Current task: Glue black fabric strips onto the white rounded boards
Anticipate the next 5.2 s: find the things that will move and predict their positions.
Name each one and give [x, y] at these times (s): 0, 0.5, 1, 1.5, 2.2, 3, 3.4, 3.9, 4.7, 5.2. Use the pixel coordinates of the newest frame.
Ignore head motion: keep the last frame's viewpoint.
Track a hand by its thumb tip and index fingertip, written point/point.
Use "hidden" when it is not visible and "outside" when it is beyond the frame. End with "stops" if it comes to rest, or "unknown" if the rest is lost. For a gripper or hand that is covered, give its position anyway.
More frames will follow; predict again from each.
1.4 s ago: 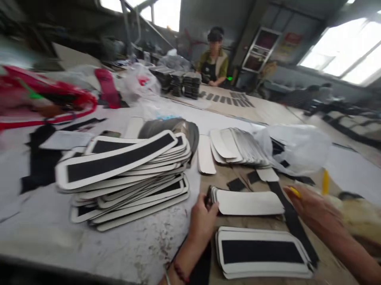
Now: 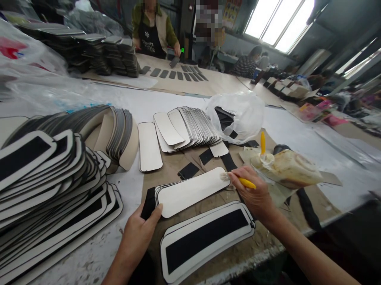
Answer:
yellow-handled glue brush: [239, 180] [227, 183] [199, 196] [220, 187] [275, 198] [205, 256] [216, 250] [254, 178] [181, 189] [184, 190]
bunch of black fabric strips: [146, 214] [147, 217] [146, 219] [147, 216] [124, 240] outside [170, 276] [146, 270] [141, 219] [145, 217]
single black fabric strip: hidden hidden hidden hidden hidden hidden [184, 237] [261, 239] [203, 204] [205, 208]
left hand: [162, 203]/[159, 202] [162, 205]/[160, 202] [160, 206]/[161, 200] [161, 205]/[159, 201] [139, 216]/[142, 220] [185, 280]/outside [189, 265]/[196, 272] [170, 258]/[171, 269] [158, 205]/[152, 210] [160, 204]/[154, 207]
right hand: [233, 176]/[232, 178] [220, 176]/[219, 180] [193, 184]/[194, 191] [213, 181]/[212, 187] [256, 187]/[250, 188] [172, 261]/[186, 258] [187, 239]/[201, 240] [225, 174]/[230, 178] [168, 196]/[170, 196] [166, 197]/[169, 194]

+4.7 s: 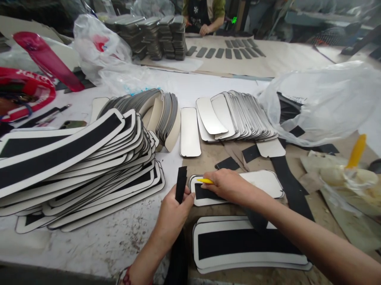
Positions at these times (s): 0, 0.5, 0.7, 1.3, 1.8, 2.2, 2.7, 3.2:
yellow-handled glue brush: [219, 183] [221, 184] [222, 185] [225, 184] [227, 189] [320, 215] [320, 228] outside
bunch of black fabric strips: [180, 199] [183, 198] [186, 202] [187, 191] [183, 198] [161, 211] [173, 223] [172, 228]
single black fabric strip: [244, 207] [245, 212] [245, 211] [247, 210] [238, 205] [241, 211] [245, 219] [248, 223]
white rounded board: [236, 187] [236, 187] [236, 187] [236, 187] [236, 187] [227, 194] [227, 201] [230, 207]
left hand: [196, 192]/[190, 195] [197, 192]/[191, 192] [199, 194]/[194, 193] [202, 190]/[196, 192] [201, 196]/[190, 200] [188, 210]/[175, 201] [204, 227]/[186, 210] [205, 233]/[185, 215]
right hand: [205, 186]/[206, 186] [202, 186]/[205, 183] [203, 187]/[206, 182] [207, 187]/[208, 183] [217, 196]/[215, 189] [284, 206]/[284, 209] [290, 215]/[298, 219] [355, 229]/[338, 226]

